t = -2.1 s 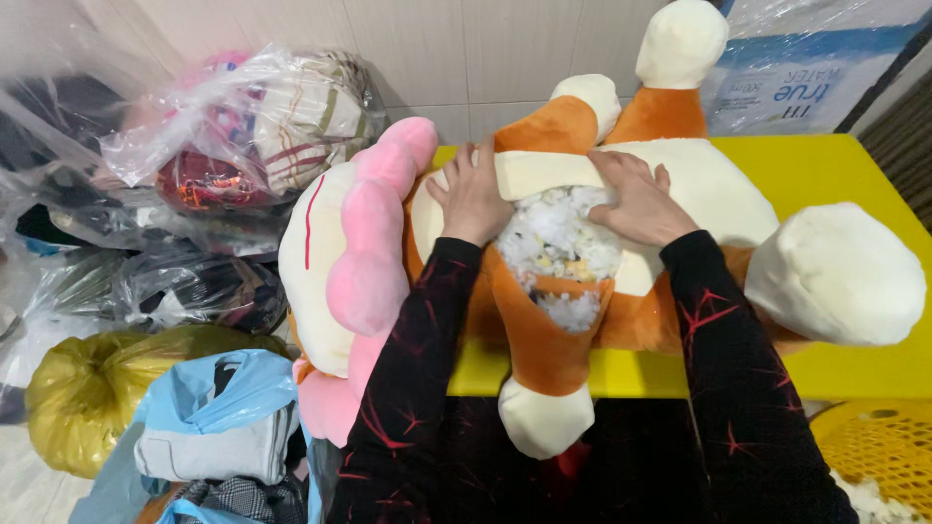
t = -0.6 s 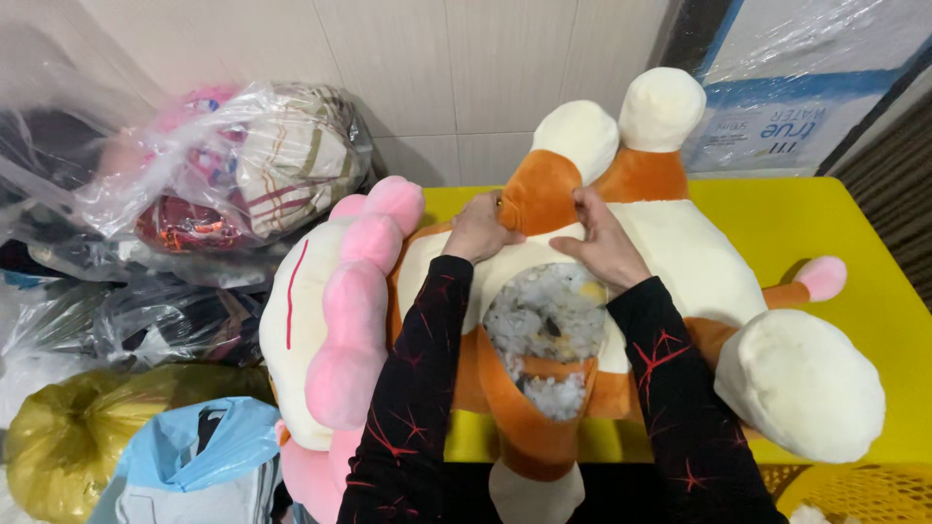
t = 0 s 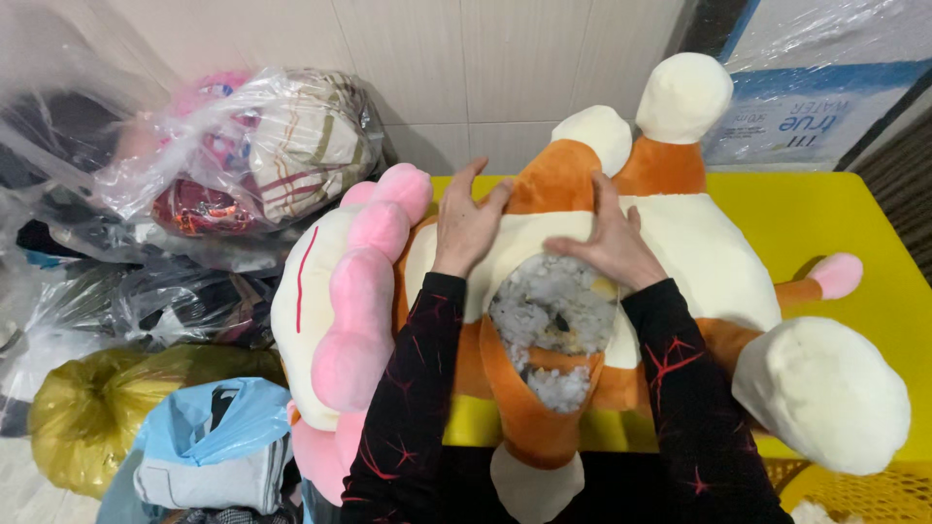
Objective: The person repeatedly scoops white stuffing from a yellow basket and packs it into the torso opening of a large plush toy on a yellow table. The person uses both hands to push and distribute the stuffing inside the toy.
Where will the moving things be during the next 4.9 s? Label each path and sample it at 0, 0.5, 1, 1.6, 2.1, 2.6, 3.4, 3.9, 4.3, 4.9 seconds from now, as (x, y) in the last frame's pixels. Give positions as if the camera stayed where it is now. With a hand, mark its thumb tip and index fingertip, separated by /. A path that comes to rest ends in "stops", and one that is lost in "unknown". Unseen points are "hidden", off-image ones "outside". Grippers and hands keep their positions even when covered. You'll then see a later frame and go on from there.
left hand: (504, 183)/(479, 160) (543, 256)/(478, 196) (526, 278)/(536, 220) (527, 310)/(518, 276) (536, 295)/(526, 269) (532, 296)/(542, 260) (523, 344)/(541, 324) (537, 330)/(505, 332) (507, 397)/(545, 350) (519, 416)/(551, 389)
right hand: (549, 241)/(596, 172) (555, 208)/(584, 145) (588, 300)/(588, 253) (583, 314)/(597, 292) (604, 308)/(618, 305) (559, 310)/(557, 273) (595, 367)/(583, 329) (603, 404)/(607, 364) (607, 384)/(576, 322) (586, 413)/(568, 359)

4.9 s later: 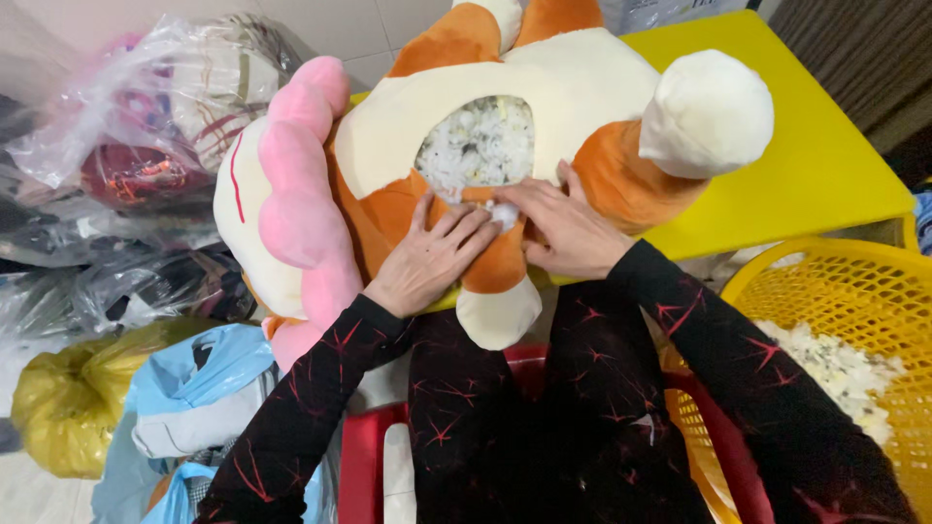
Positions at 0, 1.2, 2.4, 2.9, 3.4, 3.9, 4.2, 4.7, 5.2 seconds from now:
large orange and cream plush toy with pink mane: (478, 146) (478, 140) (478, 140) (478, 140) (478, 140) (478, 140) (490, 119) (509, 145) (504, 136)
handful of white stuffing: hidden hidden hidden (772, 466) (866, 412) (493, 134) (485, 126) hidden hidden
left hand: (464, 252)/(489, 219) (513, 277)/(534, 238) (828, 432)/(850, 411) (821, 417)/(833, 392) (828, 358)/(853, 379) (460, 110)/(463, 103) (465, 196)/(486, 142) (482, 181)/(451, 165) (475, 176)/(463, 157)
right hand: (529, 243)/(503, 192) (588, 329)/(577, 266) (730, 447)/(735, 405) (739, 488)/(731, 450) (855, 418)/(861, 367) (499, 148)/(507, 72) (511, 143)/(511, 93) (512, 166)/(521, 139) (519, 165)/(534, 137)

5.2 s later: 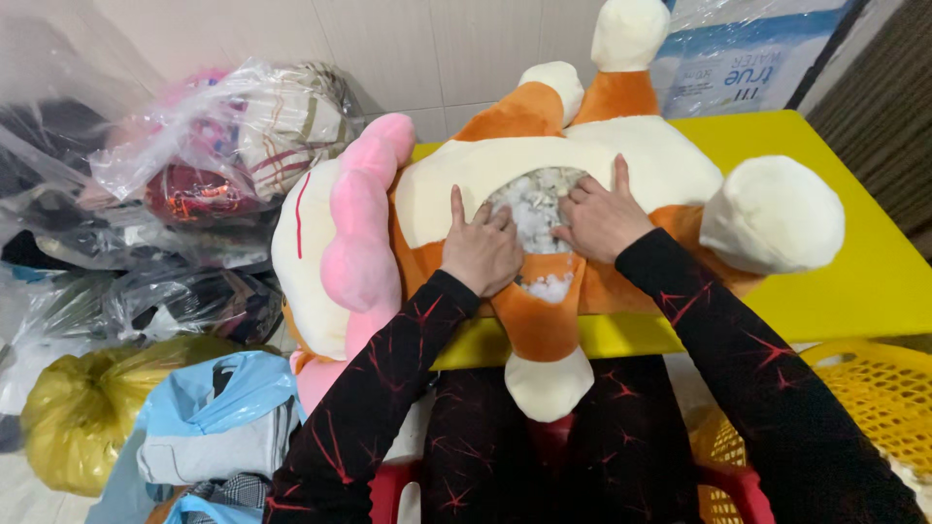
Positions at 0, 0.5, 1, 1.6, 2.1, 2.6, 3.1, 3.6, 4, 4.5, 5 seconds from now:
large orange and cream plush toy with pink mane: (539, 207) (440, 181) (440, 181) (440, 181) (440, 181) (440, 181) (440, 181) (531, 199) (535, 201) (532, 201) (490, 184)
handful of white stuffing: hidden hidden hidden hidden (836, 523) outside (627, 282) (526, 187) hidden hidden hidden
left hand: (518, 244)/(506, 225) (742, 372)/(770, 349) outside outside outside/(870, 497) outside (618, 292)/(631, 258) (498, 220)/(496, 163) (509, 221)/(511, 212) (510, 229)/(507, 232) (636, 249)/(642, 235)
right hand: (559, 237)/(573, 212) (807, 435)/(810, 412) outside outside outside/(813, 518) outside (653, 296)/(646, 267) (566, 206)/(562, 151) (532, 236)/(526, 198) (529, 256)/(554, 245) (722, 362)/(709, 323)

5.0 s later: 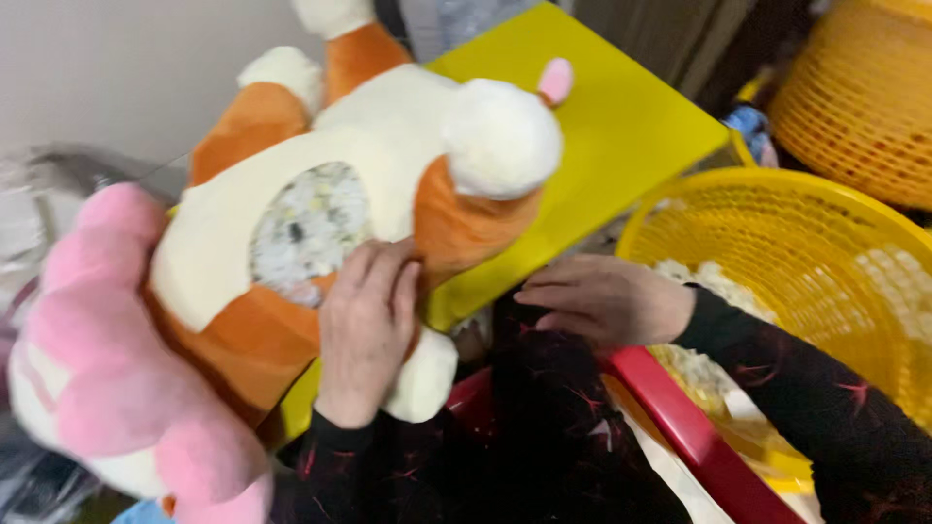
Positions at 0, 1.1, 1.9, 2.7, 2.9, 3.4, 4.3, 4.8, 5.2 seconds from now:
large orange and cream plush toy with pink mane: (310, 230) (310, 230) (310, 230) (310, 230) (376, 211) (373, 220) (371, 209) (342, 208) (292, 235)
handful of white stuffing: hidden (741, 350) (809, 295) (313, 239) (328, 235) hidden hidden hidden hidden
left hand: (415, 274)/(415, 257) (747, 340)/(746, 325) (813, 296)/(816, 281) (300, 249)/(269, 229) (301, 279)/(281, 214) (346, 289)/(313, 269) (331, 313)/(333, 295) (314, 311)/(315, 273) (350, 290)/(336, 272)
right hand: (549, 330)/(523, 298) (725, 376)/(735, 356) (808, 352)/(856, 266) (358, 255)/(329, 215) (369, 247)/(331, 202) (364, 259)/(355, 253) (404, 237)/(405, 236) (441, 264)/(380, 235) (665, 309)/(640, 229)

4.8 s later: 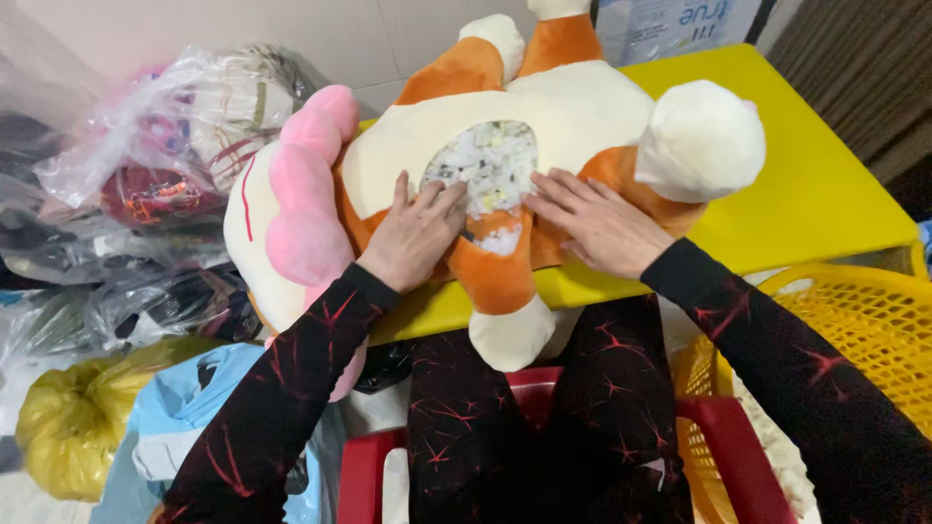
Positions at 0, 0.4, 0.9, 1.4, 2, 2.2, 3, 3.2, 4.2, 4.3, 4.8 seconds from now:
large orange and cream plush toy with pink mane: (488, 167) (442, 172) (515, 174) (515, 174) (515, 174) (515, 174) (515, 174) (515, 174) (515, 174) (515, 174) (485, 168)
handful of white stuffing: hidden hidden hidden (781, 468) (875, 450) (825, 422) (834, 456) (870, 425) (559, 213) (510, 163) (476, 175)
left hand: (439, 239)/(455, 207) (475, 235)/(468, 216) (766, 415)/(805, 394) (812, 474)/(824, 455) (875, 420)/(870, 407) (832, 408)/(836, 402) (817, 407)/(802, 396) (888, 449)/(886, 413) (562, 265)/(541, 183) (505, 182)/(481, 137) (448, 186)/(447, 175)
right hand: (566, 247)/(527, 197) (778, 386)/(786, 298) outside/(914, 516) (757, 471)/(765, 456) (865, 463)/(868, 429) (831, 444)/(836, 428) (864, 463)/(856, 461) outside/(922, 424) (566, 256)/(573, 187) (513, 186)/(514, 146) (506, 170)/(506, 174)

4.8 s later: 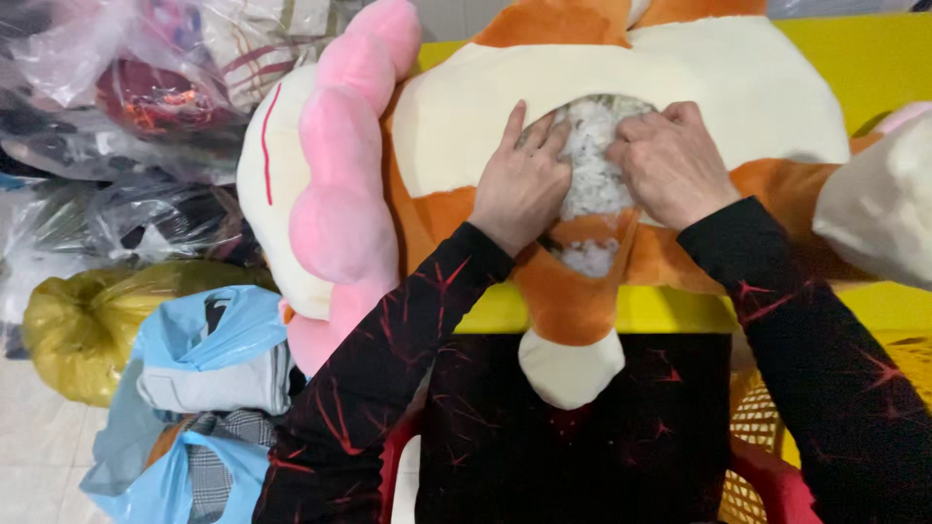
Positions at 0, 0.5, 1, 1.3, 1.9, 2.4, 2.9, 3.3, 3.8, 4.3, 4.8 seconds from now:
large orange and cream plush toy with pink mane: (590, 146) (584, 141) (573, 155) (583, 156) (567, 157) (574, 160) (587, 157) (594, 182) (583, 162) (606, 162) (606, 162)
left hand: (556, 170)/(554, 154) (518, 220)/(569, 138) (503, 244)/(548, 197) (528, 219)/(532, 216) (499, 246)/(573, 145) (514, 212)/(526, 205) (554, 130)/(580, 114) (572, 57)/(540, 34) (576, 197)/(562, 66) (574, 208)/(556, 122) (923, 493)/outside
right hand: (630, 159)/(627, 163) (613, 190)/(635, 137) (629, 257)/(586, 192) (635, 206)/(628, 205) (591, 191)/(592, 131) (576, 218)/(605, 221) (615, 196)/(610, 172) (615, 236)/(607, 185) (580, 196)/(603, 62) (624, 246)/(642, 190) outside

